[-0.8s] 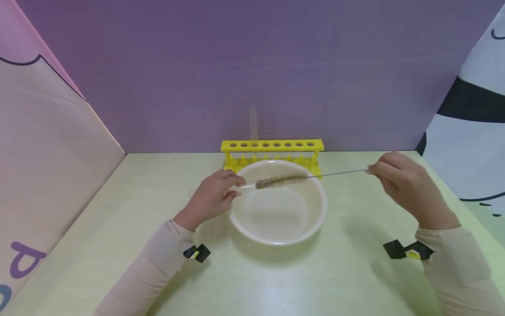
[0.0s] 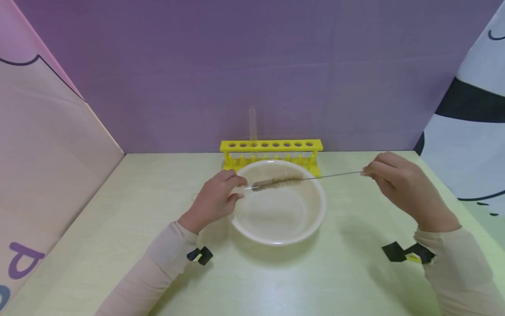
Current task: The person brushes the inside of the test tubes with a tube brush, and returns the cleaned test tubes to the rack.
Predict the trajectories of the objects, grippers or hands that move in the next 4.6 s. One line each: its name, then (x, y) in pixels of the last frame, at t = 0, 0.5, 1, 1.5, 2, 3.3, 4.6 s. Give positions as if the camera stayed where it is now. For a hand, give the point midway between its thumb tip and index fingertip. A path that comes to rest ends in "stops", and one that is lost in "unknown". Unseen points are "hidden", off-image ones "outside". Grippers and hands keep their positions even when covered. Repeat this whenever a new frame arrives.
clear glass test tube: (234, 189) (237, 189) (237, 188) (239, 188) (241, 187) (245, 187) (247, 186)
wire-handled tube brush: (310, 178) (308, 179) (305, 179) (300, 180) (297, 180) (289, 184) (278, 184)
left hand: (246, 190) (249, 189) (249, 188) (251, 187) (255, 187) (261, 188) (268, 185)
right hand: (367, 175) (364, 178) (360, 177) (357, 177) (356, 178) (347, 180) (337, 180)

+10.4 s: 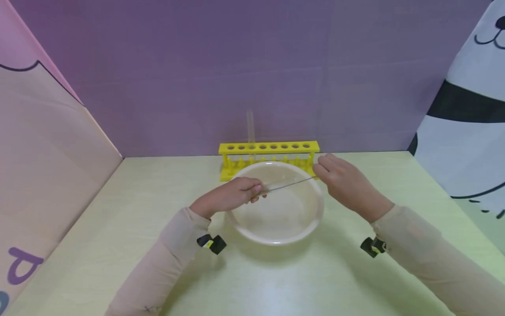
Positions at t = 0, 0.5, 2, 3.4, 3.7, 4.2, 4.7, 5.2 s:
clear glass test tube: (246, 195) (245, 194) (243, 191) (239, 187) (238, 186) (236, 185) (233, 184) (232, 184)
wire-handled tube brush: (276, 188) (278, 187) (287, 185) (292, 182) (294, 181) (298, 179) (302, 178) (306, 178)
left hand: (265, 193) (262, 194) (254, 193) (249, 189) (248, 187) (246, 186) (241, 186) (240, 186)
right hand: (326, 173) (330, 174) (338, 176) (342, 176) (345, 177) (350, 175) (354, 175) (359, 175)

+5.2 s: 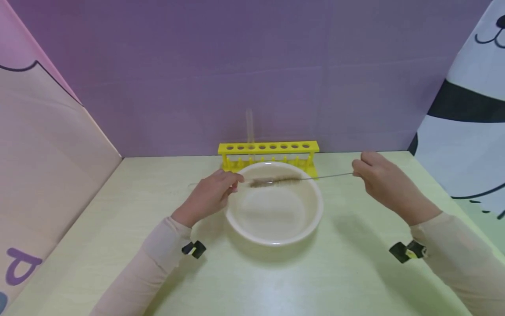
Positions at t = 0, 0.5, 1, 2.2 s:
wire-handled tube brush: (305, 178) (309, 177) (313, 176) (316, 176)
right hand: (359, 175) (364, 172) (371, 170) (374, 171)

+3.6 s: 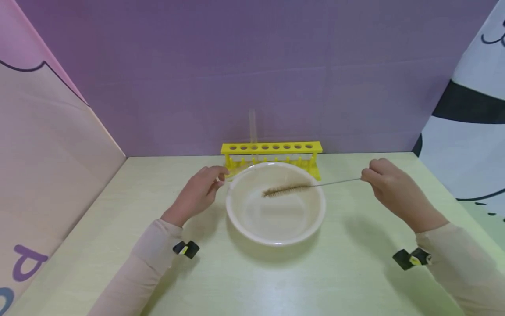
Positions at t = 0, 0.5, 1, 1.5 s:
clear glass test tube: (219, 182) (221, 176) (222, 165) (220, 148)
wire-handled tube brush: (316, 185) (308, 194) (304, 191) (302, 195)
left hand: (227, 178) (227, 174) (228, 168) (225, 153)
right hand: (370, 180) (358, 181) (349, 181) (343, 183)

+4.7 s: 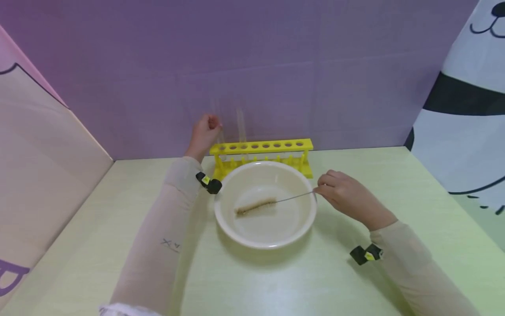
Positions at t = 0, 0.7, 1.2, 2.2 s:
clear glass test tube: (219, 130) (220, 137) stops
left hand: (222, 123) (224, 134) (222, 128) (220, 103)

